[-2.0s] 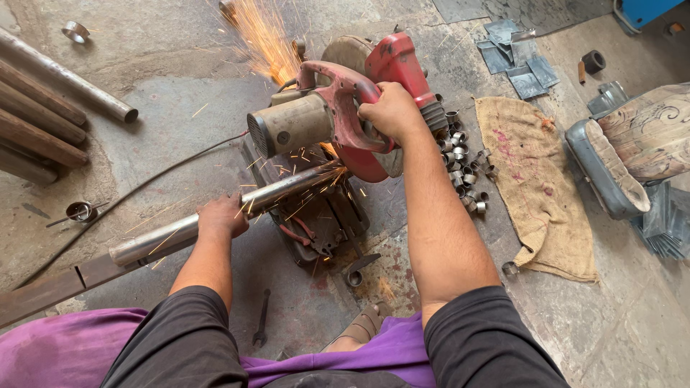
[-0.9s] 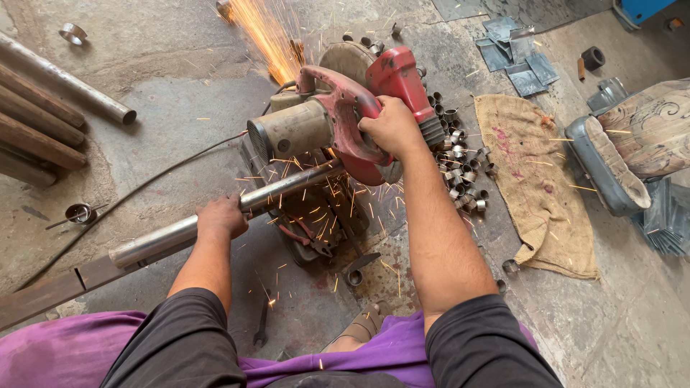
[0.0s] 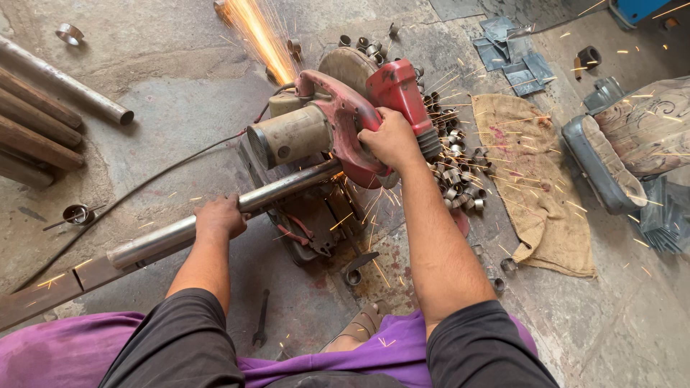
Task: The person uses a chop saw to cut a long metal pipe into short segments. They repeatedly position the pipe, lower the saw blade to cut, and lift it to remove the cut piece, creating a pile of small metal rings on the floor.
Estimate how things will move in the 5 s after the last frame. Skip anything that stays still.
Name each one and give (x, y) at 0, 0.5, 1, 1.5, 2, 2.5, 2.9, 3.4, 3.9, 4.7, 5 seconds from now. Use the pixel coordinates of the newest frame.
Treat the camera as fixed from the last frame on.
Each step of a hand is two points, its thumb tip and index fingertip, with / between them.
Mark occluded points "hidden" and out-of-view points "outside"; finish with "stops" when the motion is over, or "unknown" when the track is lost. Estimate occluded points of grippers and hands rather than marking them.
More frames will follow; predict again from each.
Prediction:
long shiny steel pipe: (226, 212) (227, 213) (227, 213) (227, 212) (227, 212) (228, 213) (231, 210) (246, 206) (245, 199) (238, 204) (244, 204)
red chop saw: (344, 131) (344, 134) (344, 136) (344, 138) (345, 140) (345, 143) (341, 105) (336, 93) stops
right hand: (363, 134)/(367, 124) (364, 141)/(369, 129) (363, 146)/(369, 132) (363, 149)/(370, 135) (365, 152)/(370, 138) (367, 158)/(372, 140) (354, 88)/(356, 84) (346, 65)/(353, 60) stops

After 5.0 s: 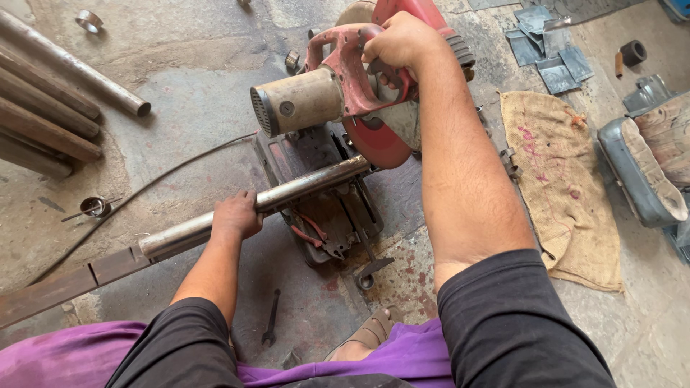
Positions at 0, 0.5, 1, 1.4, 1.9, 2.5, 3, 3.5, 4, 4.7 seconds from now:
red chop saw: (354, 92) (355, 104) (357, 112) (356, 112) (356, 113) (357, 116) (359, 119) (359, 120) (359, 123) (361, 128)
right hand: (367, 61)/(373, 54) (373, 78)/(379, 78) (376, 98)/(377, 99) (376, 100)/(378, 98) (376, 102)/(378, 97) (377, 106)/(380, 100) (379, 109)/(381, 104) (379, 114)/(383, 109) (381, 121)/(386, 115) (382, 132)/(386, 123)

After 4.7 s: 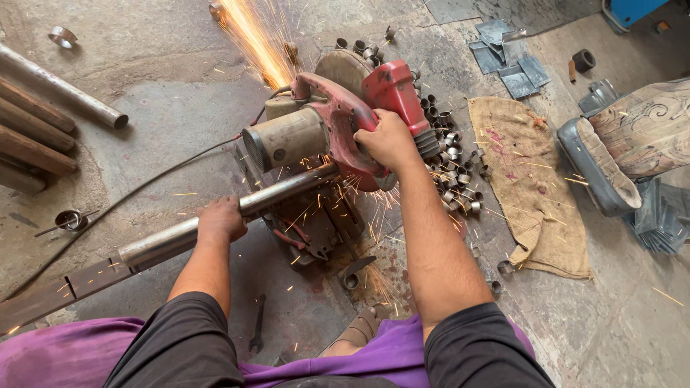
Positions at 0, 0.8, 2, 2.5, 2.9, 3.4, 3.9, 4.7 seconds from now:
long shiny steel pipe: (231, 212) (230, 214) (229, 214) (231, 209) (240, 204) (245, 197) stops
red chop saw: (339, 133) (339, 140) (341, 147) (331, 108) (327, 90) (330, 91) (327, 91) (327, 102)
right hand: (359, 136)/(362, 127) (359, 148)/(365, 138) (362, 164)/(368, 151) (345, 89)/(348, 89) (334, 57)/(343, 62) (340, 60)/(346, 60) (335, 58)/(344, 58) (339, 76)/(344, 75)

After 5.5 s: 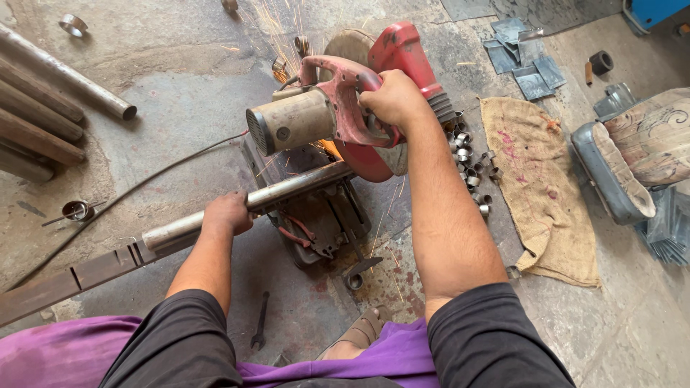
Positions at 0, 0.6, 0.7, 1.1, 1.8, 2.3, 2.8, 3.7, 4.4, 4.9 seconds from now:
red chop saw: (346, 115) (345, 116) (346, 117) (347, 118) (347, 120) (348, 123) (348, 126) (350, 135) stops
right hand: (364, 100)/(367, 99) (363, 102)/(367, 98) (363, 103)/(368, 99) (365, 105)/(367, 102) (367, 113)/(369, 109) (368, 119)/(372, 113) (370, 127)/(373, 121) (370, 142)/(375, 132) (370, 149)/(376, 136) (370, 152)/(377, 139)

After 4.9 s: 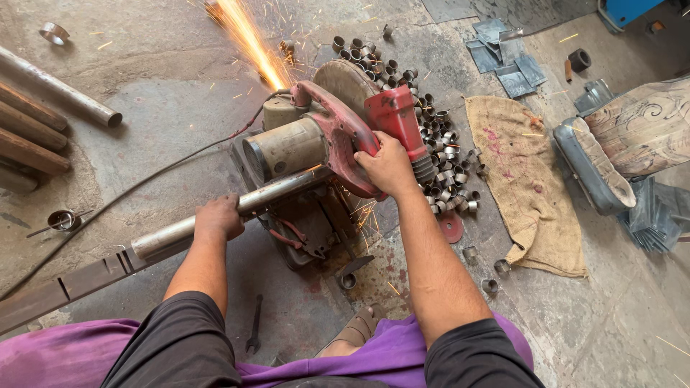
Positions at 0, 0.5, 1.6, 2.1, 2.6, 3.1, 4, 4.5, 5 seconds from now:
long shiny steel pipe: (233, 211) (232, 209) (255, 198) (234, 199) (249, 198) stops
red chop saw: (336, 142) (337, 143) (322, 86) (322, 86) (319, 87) (322, 103) (327, 114) stops
left hand: (240, 220)/(235, 203) (237, 219)/(234, 200) (248, 210)/(241, 196) (223, 214)/(219, 197) (243, 212)/(236, 196) stops
right hand: (357, 154)/(363, 142) (357, 155)/(362, 141) (331, 53)/(345, 50) (328, 50)/(337, 48) (329, 53)/(338, 54) (337, 78)/(344, 80) (343, 100)/(346, 99) stops

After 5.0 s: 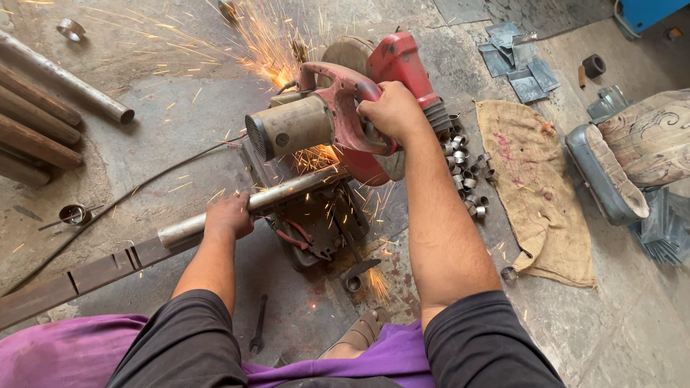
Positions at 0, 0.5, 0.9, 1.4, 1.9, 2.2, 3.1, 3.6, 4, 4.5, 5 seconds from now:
red chop saw: (344, 122) (345, 123) (346, 126) (347, 131) (348, 132) (349, 134) (348, 138) (346, 141) (347, 142) (348, 148) (343, 107)
left hand: (252, 218)/(244, 200) (251, 217)/(245, 198) (249, 217)/(244, 200) (250, 217)/(245, 199) (248, 215)/(245, 199) (248, 215)/(246, 198) (247, 216)/(246, 196) (244, 214)/(247, 197) (248, 214)/(248, 198) (248, 213)/(249, 198) (240, 224)/(232, 209)
right hand: (363, 110)/(364, 107) (364, 114)/(367, 111) (364, 119)/(369, 116) (366, 128)/(372, 124) (367, 135)/(372, 129) (368, 139)/(373, 134) (366, 148)/(373, 138) (366, 153)/(373, 142) (367, 155)/(375, 145) (369, 162)/(376, 150) (356, 83)/(360, 83)

